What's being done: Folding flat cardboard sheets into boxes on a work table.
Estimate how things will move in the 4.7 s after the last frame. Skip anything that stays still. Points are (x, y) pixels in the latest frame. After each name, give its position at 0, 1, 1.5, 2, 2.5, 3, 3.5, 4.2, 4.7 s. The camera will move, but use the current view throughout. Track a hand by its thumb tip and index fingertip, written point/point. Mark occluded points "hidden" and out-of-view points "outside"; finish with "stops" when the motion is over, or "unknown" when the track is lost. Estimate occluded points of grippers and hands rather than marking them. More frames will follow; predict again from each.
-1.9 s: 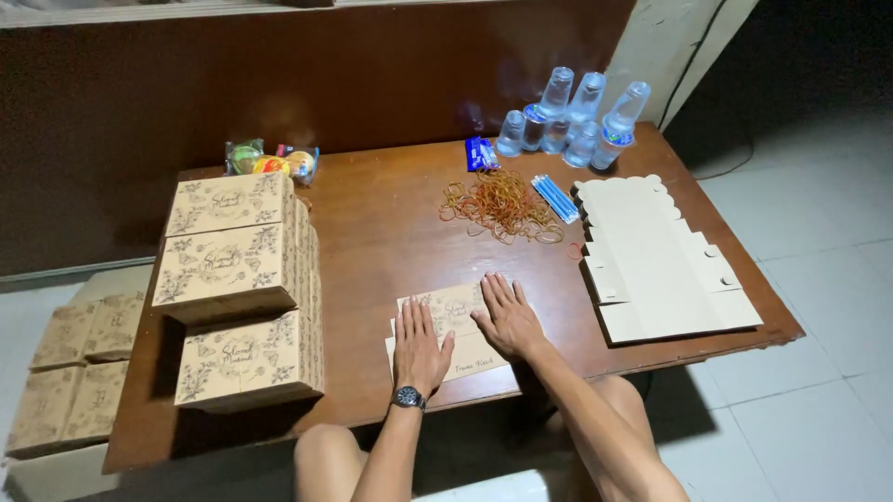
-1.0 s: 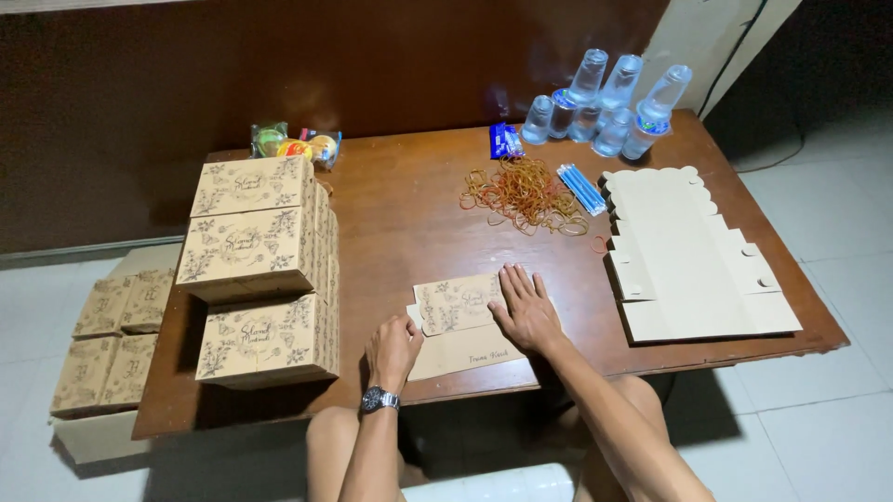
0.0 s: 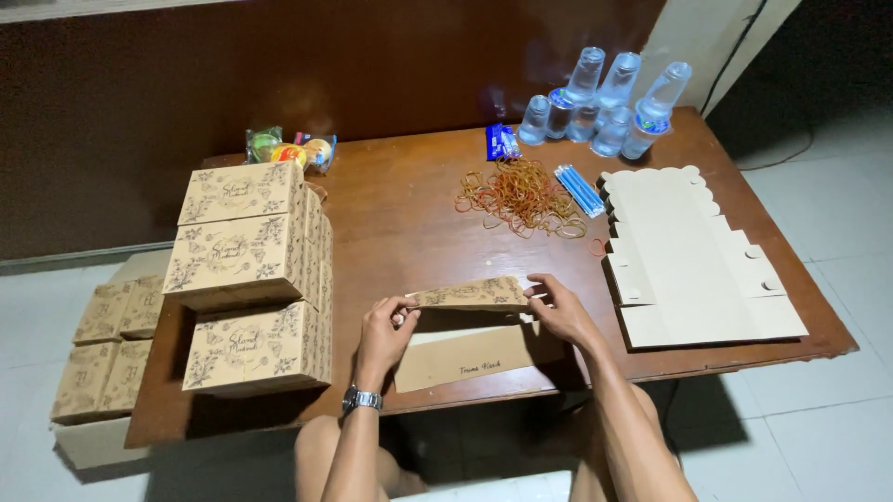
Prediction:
printed kraft cardboard box blank: (467, 328) (465, 305) (457, 294) (452, 297) (445, 295) stops
left hand: (415, 316)/(415, 306) (440, 280)/(438, 261) (457, 346)/(463, 329) (500, 376)/(457, 334) (486, 361)/(459, 331) (469, 350)/(463, 323) (474, 366)/(471, 337) (481, 368)/(470, 336) (481, 368)/(470, 336)
right hand: (532, 303)/(527, 278) (512, 348)/(507, 324) (511, 332)/(517, 322) (545, 308)/(553, 320) (535, 335)/(523, 325) (488, 382)/(480, 349) (500, 356)/(495, 328) (500, 369)/(500, 344) (509, 390)/(505, 370)

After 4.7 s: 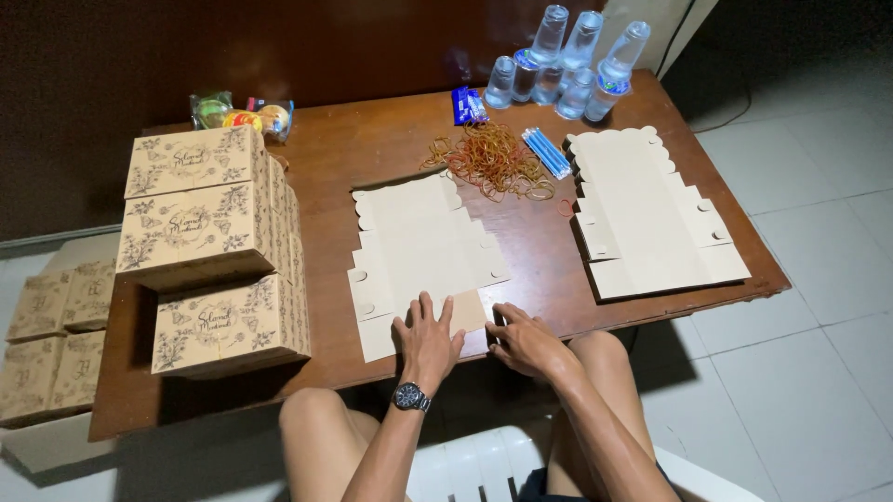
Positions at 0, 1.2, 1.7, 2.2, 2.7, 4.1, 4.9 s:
left hand: (463, 331)/(451, 302) (444, 319)/(440, 300) (456, 320)/(452, 288) (459, 322)/(451, 289) (461, 326)/(451, 289) (463, 324)/(451, 287) (396, 318)/(358, 307)
right hand: (492, 350)/(485, 331) (474, 302)/(460, 285) (466, 312)/(453, 293) (461, 277)/(461, 252) (464, 277)/(462, 251) (486, 311)/(476, 296) (460, 320)/(456, 289)

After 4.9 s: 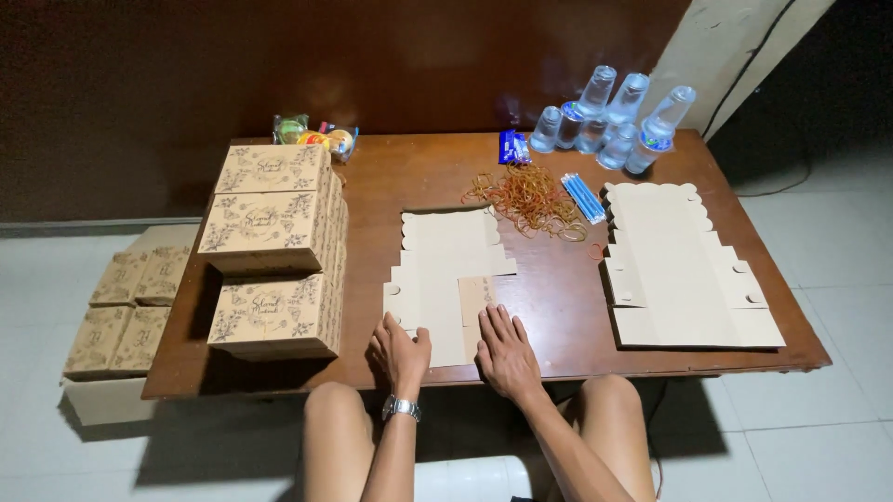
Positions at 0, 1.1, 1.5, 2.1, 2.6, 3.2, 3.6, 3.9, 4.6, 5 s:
left hand: (420, 332)/(387, 317) (466, 332)/(448, 309) (462, 310)/(449, 290) (426, 290)/(424, 285) (426, 291)/(421, 286) (421, 309)/(419, 283) (427, 325)/(419, 281) (414, 340)/(380, 329) (425, 356)/(379, 346) (431, 359)/(391, 334)

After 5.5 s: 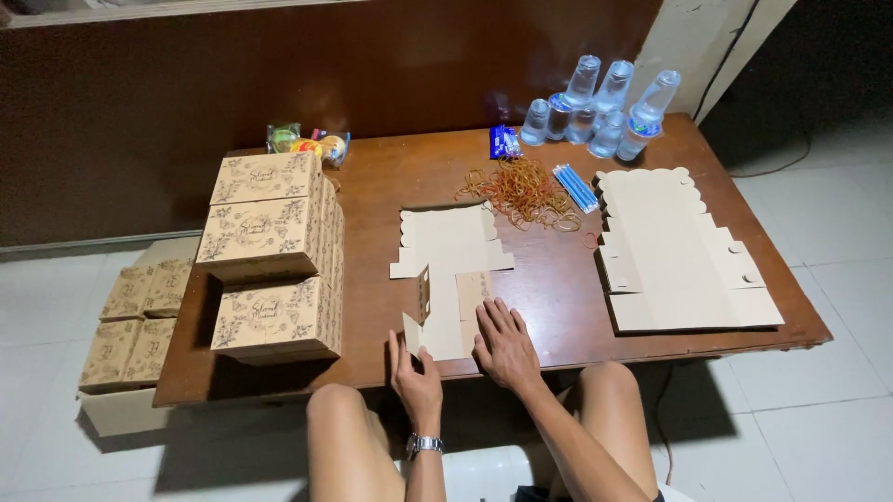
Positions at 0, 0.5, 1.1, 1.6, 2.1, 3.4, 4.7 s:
left hand: (419, 351)/(404, 332) (469, 359)/(433, 325) (443, 345)/(435, 330) (420, 340)/(423, 336) (426, 357)/(422, 333) (468, 322)/(464, 295) (465, 289)/(468, 263)
right hand: (477, 336)/(478, 306) (477, 335)/(477, 304) (474, 337)/(475, 308) (474, 337)/(475, 308) (476, 338)/(475, 308) (501, 261)/(498, 268) (482, 278)/(475, 258)

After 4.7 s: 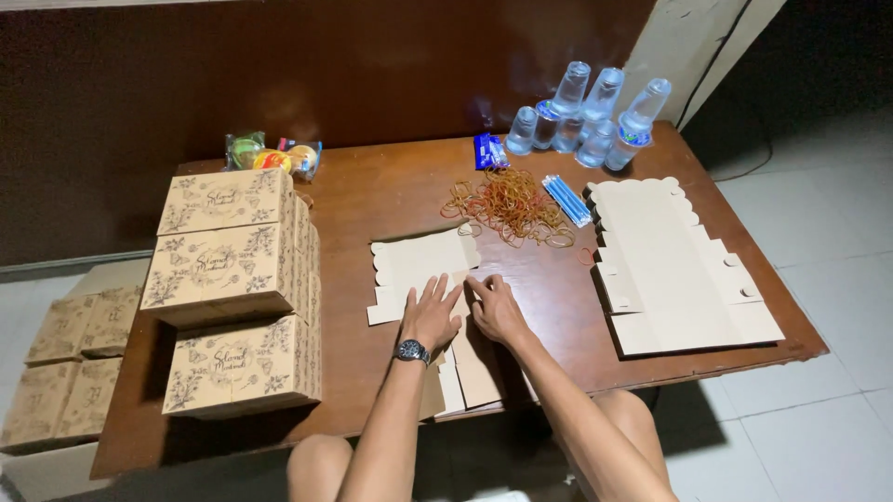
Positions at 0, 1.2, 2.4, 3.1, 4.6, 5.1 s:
left hand: (459, 317)/(461, 287) (458, 318)/(459, 286) (375, 331)/(360, 314) (441, 322)/(415, 305) (398, 317)/(396, 299) (408, 322)/(408, 300)
right hand: (477, 303)/(467, 280) (474, 317)/(472, 298) (474, 320)/(473, 303) (475, 319)/(473, 302) (476, 318)/(475, 303) (471, 281)/(474, 277)

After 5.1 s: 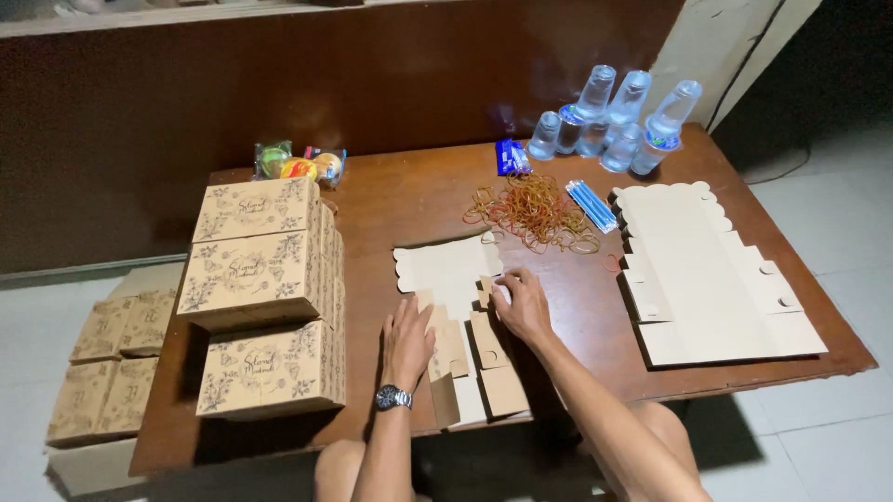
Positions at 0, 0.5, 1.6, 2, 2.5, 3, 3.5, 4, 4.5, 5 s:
left hand: (431, 330)/(431, 307) (433, 336)/(434, 311) (433, 336)/(437, 313) (433, 337)/(437, 312) (435, 334)/(438, 311) (429, 334)/(437, 316) (428, 332)/(436, 317) (428, 333)/(437, 317) (431, 336)/(411, 290) (437, 336)/(434, 284)
right hand: (494, 289)/(496, 284) (498, 253)/(501, 245) (492, 261)/(481, 249) (487, 263)/(489, 239) (487, 266)/(486, 253) (492, 279)/(487, 272) (498, 291)/(492, 282) stops

